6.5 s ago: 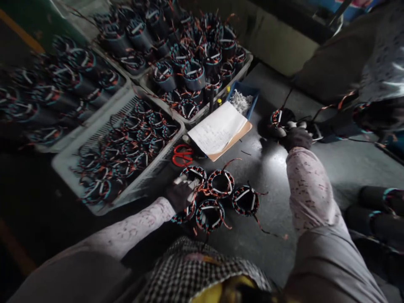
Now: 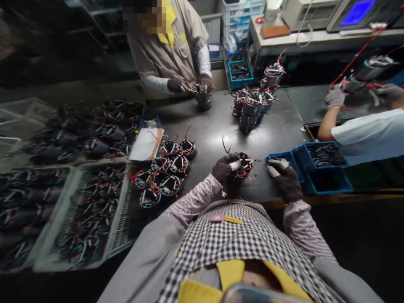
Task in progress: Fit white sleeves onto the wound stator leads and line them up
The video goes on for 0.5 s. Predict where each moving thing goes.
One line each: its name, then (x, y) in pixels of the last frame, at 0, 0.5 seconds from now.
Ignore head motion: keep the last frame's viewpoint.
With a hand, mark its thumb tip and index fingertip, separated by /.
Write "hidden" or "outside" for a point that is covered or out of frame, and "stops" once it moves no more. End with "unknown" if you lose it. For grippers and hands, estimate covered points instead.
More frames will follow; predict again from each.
right hand: (267, 168)/(266, 165) (250, 162)/(249, 162)

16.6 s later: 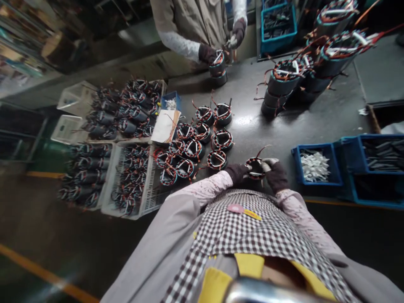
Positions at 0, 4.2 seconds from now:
stack of wound stators: (280, 87) (265, 125)
right hand: (263, 164)/(260, 162) (251, 150)/(249, 154)

